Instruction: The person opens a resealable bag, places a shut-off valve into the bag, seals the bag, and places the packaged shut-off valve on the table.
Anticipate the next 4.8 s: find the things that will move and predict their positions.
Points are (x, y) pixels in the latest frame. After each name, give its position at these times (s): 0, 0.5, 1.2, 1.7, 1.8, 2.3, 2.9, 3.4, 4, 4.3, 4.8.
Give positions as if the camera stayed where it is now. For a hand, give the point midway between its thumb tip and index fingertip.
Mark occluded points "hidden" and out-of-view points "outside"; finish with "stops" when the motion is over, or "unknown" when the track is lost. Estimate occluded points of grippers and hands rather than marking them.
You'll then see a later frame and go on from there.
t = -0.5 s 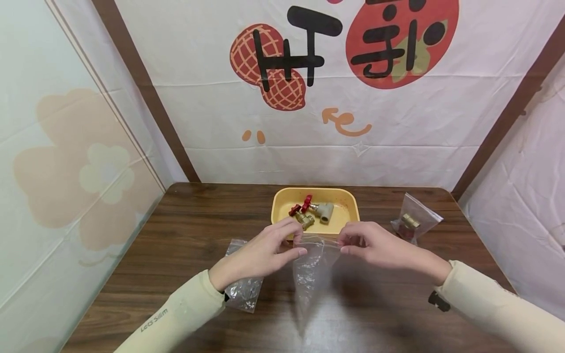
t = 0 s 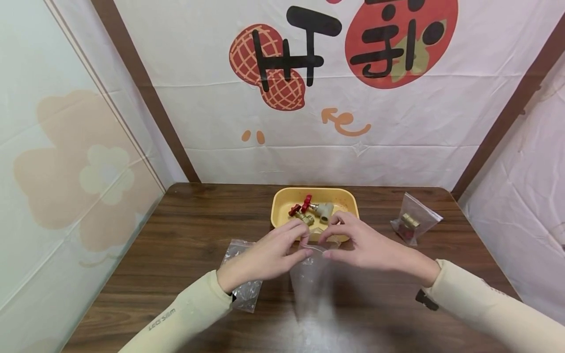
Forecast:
clear resealable plastic bag: (310, 277) (312, 248) (314, 247) (316, 245) (315, 247) (314, 249) (312, 250) (313, 252) (307, 253) (309, 254) (301, 264)
left hand: (296, 250) (302, 234) (296, 247) (298, 251) (302, 249) (308, 236) (287, 268) (281, 256) (308, 237) (308, 240) (305, 245)
right hand: (311, 251) (306, 243) (309, 235) (314, 224) (313, 228) (306, 239) (311, 239) (315, 234) (297, 245) (293, 246) (306, 262)

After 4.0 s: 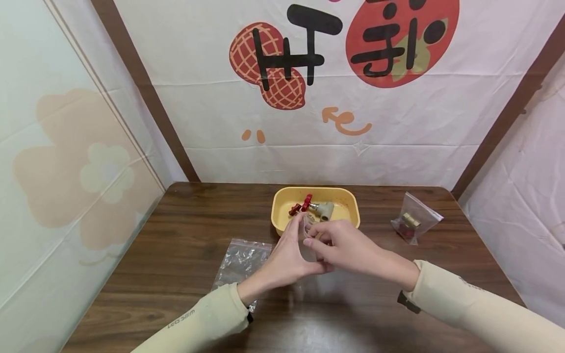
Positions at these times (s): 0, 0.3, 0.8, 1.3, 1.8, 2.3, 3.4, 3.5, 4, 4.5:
clear resealable plastic bag: (308, 253) (310, 254) (302, 264) (295, 242) (290, 241) (292, 246) (292, 252) stops
left hand: (309, 237) (309, 239) (305, 245) (291, 221) (278, 208) (282, 217) (291, 236) stops
right hand: (298, 245) (294, 246) (307, 262) (306, 248) (296, 275) (297, 277) (314, 203) (314, 204) (311, 214) (311, 212)

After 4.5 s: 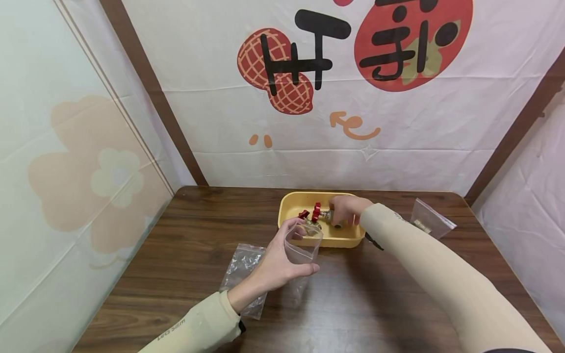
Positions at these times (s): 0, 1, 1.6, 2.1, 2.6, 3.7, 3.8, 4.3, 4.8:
clear resealable plastic bag: (301, 258) (301, 259) (303, 259) (308, 258) (314, 260) stops
grey shut-off valve with red handwheel: (328, 215) (323, 215) (320, 211) (320, 211) (324, 207) (342, 204) (343, 204) (347, 206) (347, 211)
left hand: (300, 244) (301, 243) (304, 244) (307, 243) (314, 245) stops
right hand: (318, 216) (318, 218) (315, 215) (315, 212) (319, 207) (335, 203) (336, 202) (341, 203) (342, 208)

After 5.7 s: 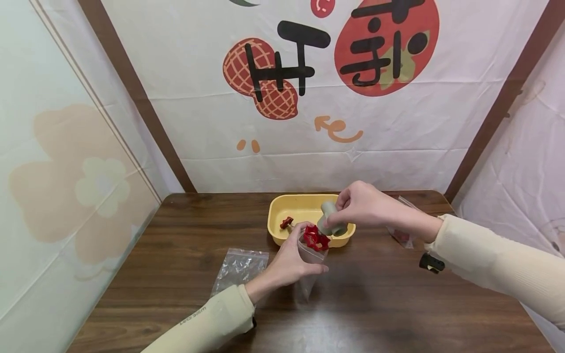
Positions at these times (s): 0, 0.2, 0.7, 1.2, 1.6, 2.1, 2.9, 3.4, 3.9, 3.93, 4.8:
grey shut-off valve with red handwheel: (325, 227) (325, 229) (322, 234) (321, 239) (320, 242) (320, 244) (319, 246) (317, 248) (315, 251) (315, 252) (315, 257)
right hand: (322, 222) (322, 225) (319, 231) (316, 235) (314, 237) (313, 238) (316, 240) (316, 243) (315, 247) stops

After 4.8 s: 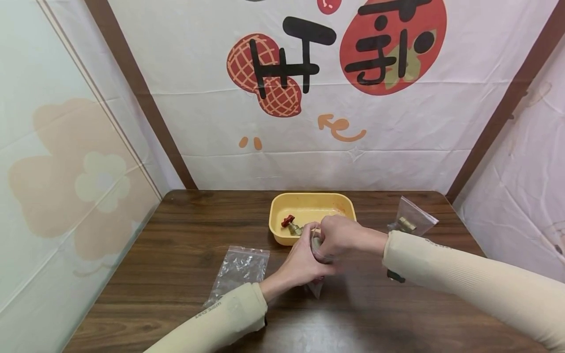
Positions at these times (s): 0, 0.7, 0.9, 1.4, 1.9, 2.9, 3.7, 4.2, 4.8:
grey shut-off valve with red handwheel: (317, 256) (314, 263) (314, 264) (313, 267) (312, 270) (310, 274) (315, 274) (318, 273) (321, 273)
left hand: (321, 247) (315, 250) (315, 250) (313, 251) (312, 249) (294, 260) (298, 266) (298, 256) (288, 254)
right hand: (317, 247) (310, 249) (309, 249) (307, 251) (304, 251) (321, 261) (321, 250) (324, 254) (332, 253)

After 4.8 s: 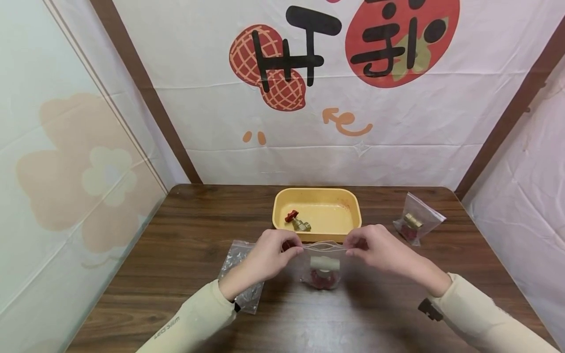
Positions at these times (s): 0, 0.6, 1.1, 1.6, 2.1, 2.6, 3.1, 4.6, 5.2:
right hand: (335, 250) (340, 249) (323, 248) (300, 249) (294, 248) (295, 250) (299, 250) (306, 250) (311, 250)

